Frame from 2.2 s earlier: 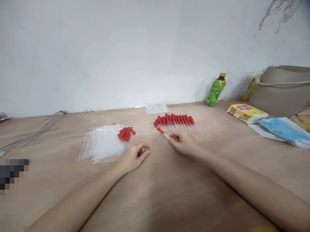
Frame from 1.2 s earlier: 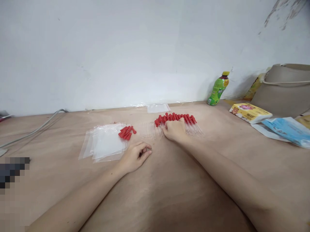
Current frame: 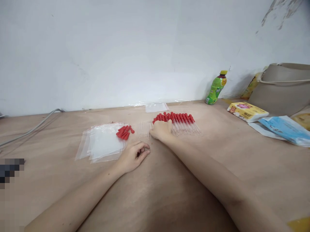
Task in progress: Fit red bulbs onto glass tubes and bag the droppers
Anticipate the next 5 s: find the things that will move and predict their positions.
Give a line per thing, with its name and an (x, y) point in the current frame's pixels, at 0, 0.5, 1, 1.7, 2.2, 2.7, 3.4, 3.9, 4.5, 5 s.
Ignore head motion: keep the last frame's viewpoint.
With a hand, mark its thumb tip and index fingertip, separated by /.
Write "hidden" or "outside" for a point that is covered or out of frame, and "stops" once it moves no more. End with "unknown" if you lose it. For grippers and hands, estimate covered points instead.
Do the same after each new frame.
red rubber bulb: hidden hidden hidden (145, 150) (146, 143) (147, 145) (147, 150) (147, 150) (158, 119) hidden
clear glass tube: hidden hidden (164, 135) (163, 138) (160, 141) (157, 144) (157, 149) (157, 149) (162, 125) hidden
left hand: (148, 151)/(150, 149) (141, 142)/(141, 142) (134, 128)/(130, 130) (146, 150)/(144, 150) (146, 144)/(149, 144) (149, 146)/(150, 146) (152, 151)/(153, 150) (150, 151)/(152, 149) (148, 150)/(149, 149) (149, 150)/(149, 150)
right hand: (154, 129)/(155, 130) (156, 130)/(158, 131) (170, 140)/(166, 138) (171, 140)/(168, 141) (165, 144)/(161, 143) (161, 147)/(160, 148) (161, 148)/(159, 149) (159, 149)/(161, 152) (160, 122)/(162, 127) (150, 127)/(154, 130)

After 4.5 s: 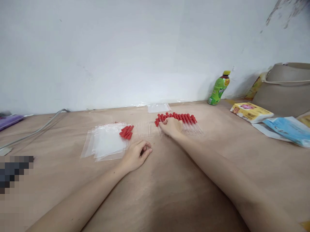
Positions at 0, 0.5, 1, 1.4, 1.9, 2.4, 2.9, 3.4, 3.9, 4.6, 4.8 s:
red rubber bulb: hidden hidden hidden hidden hidden (135, 128) (146, 141) (149, 144) (150, 147) (149, 151) (150, 152)
clear glass tube: hidden hidden hidden (164, 138) (165, 139) (164, 139) (164, 138) (160, 144) (160, 147) (159, 149) (159, 150)
left hand: (150, 150)/(151, 149) (151, 150)/(151, 150) (152, 151)/(151, 149) (136, 124)/(132, 122) (134, 124)/(130, 123) (136, 125)/(135, 130) (146, 142)/(147, 140) (151, 146)/(154, 146) (152, 149)/(154, 149) (154, 152)/(155, 152) (154, 153)/(155, 153)
right hand: (162, 122)/(164, 128) (152, 127)/(156, 130) (152, 129)/(154, 132) (167, 140)/(170, 142) (168, 141)/(170, 143) (168, 142)/(170, 143) (168, 141)/(167, 141) (165, 147)/(163, 146) (164, 147)/(162, 148) (164, 147)/(163, 151) (163, 149)/(166, 155)

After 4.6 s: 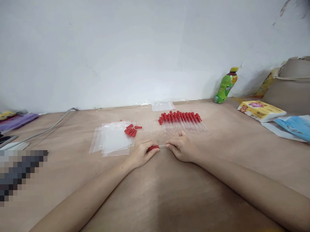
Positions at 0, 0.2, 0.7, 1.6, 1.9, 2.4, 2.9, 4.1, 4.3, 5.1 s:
red rubber bulb: (154, 148) (154, 149) (155, 150) (171, 113) hidden hidden hidden hidden hidden hidden
red rubber bulb: (139, 127) (139, 127) (139, 127) (139, 127) (139, 127) (139, 127) (139, 127) (150, 142) (151, 141) (152, 145)
left hand: (158, 149)/(159, 149) (159, 150)/(159, 150) (158, 151)/(160, 150) (156, 147)/(157, 143) (156, 147)/(157, 146) (155, 146)/(156, 145) (139, 126)/(140, 127) (155, 144)/(155, 142) (155, 144)/(155, 141) (155, 146)/(157, 145)
right hand: (168, 145)/(167, 148) (167, 146)/(171, 152) (165, 147)/(167, 155) (175, 113)/(174, 114) (168, 120)/(169, 122) (163, 126)/(164, 128) (153, 128)/(155, 129) (168, 143)/(164, 142) stops

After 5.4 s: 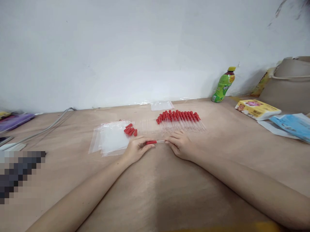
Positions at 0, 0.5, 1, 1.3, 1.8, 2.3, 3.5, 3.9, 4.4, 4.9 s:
red rubber bulb: (151, 142) (151, 144) (151, 146) (154, 143) (161, 116) hidden hidden hidden hidden hidden
clear glass tube: (162, 142) (161, 144) (160, 145) (163, 144) (165, 121) hidden hidden hidden hidden hidden
clear zip bag: (115, 137) (115, 137) (115, 137) (115, 137) (115, 137) (115, 137) hidden hidden (122, 139) (123, 136)
left hand: (154, 145)/(155, 140) (154, 147)/(156, 145) (155, 149)/(157, 146) (154, 145)/(155, 139) (153, 145)/(154, 145) (153, 145)/(155, 145) (140, 123)/(137, 125) (138, 121)/(136, 125) (137, 126)/(137, 124) (139, 124)/(136, 124)
right hand: (167, 142)/(165, 142) (166, 144)/(164, 145) (164, 144)/(164, 148) (167, 143)/(168, 146) (163, 120)/(165, 124) (162, 121)/(165, 125) (156, 129)/(159, 131) (157, 130)/(158, 132) (169, 133)/(169, 134) (174, 140)/(168, 138)

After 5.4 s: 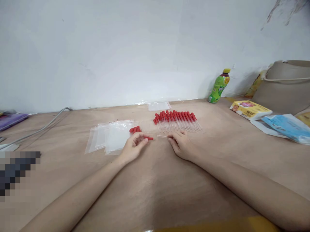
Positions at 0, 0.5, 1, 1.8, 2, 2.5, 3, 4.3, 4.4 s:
red rubber bulb: (149, 139) (149, 142) (150, 146) (150, 151) (150, 151) (149, 147) (159, 114) hidden hidden
clear glass tube: (163, 137) (160, 140) (160, 145) (160, 149) (159, 149) (158, 147) (163, 119) hidden hidden
left hand: (148, 138)/(148, 136) (152, 145)/(148, 143) (153, 147)/(155, 146) (155, 152)/(156, 151) (155, 152)/(156, 152) (153, 149)/(154, 146) (152, 147)/(150, 139) (147, 143)/(148, 143) (141, 138)/(143, 137)
right hand: (171, 140)/(167, 140) (166, 142)/(166, 143) (165, 144)/(163, 147) (165, 148)/(166, 151) (164, 148)/(166, 152) (161, 147)/(165, 152) (164, 119)/(166, 124) (150, 126)/(151, 127) (151, 125)/(151, 127)

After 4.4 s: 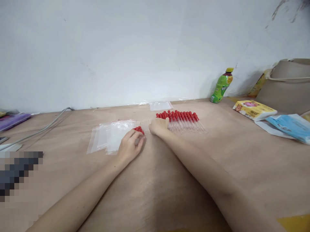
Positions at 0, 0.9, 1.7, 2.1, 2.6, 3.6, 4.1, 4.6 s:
red rubber bulb: hidden (141, 133) (153, 142) (154, 144) (155, 148) (155, 140) (163, 112) hidden
clear glass tube: hidden (170, 132) (164, 142) (163, 144) (164, 146) (163, 141) (167, 118) hidden
left hand: (143, 138)/(145, 137) (142, 136)/(145, 134) (155, 144)/(157, 144) (156, 146)/(157, 145) (158, 149)/(160, 150) (154, 145)/(155, 137) (154, 145)/(155, 144) (145, 137)/(145, 135)
right hand: (152, 125)/(153, 127) (177, 135)/(173, 134) (171, 144)/(169, 145) (169, 146)/(166, 147) (169, 146)/(166, 148) (168, 141)/(165, 144) (165, 118)/(166, 123) (156, 123)/(159, 124)

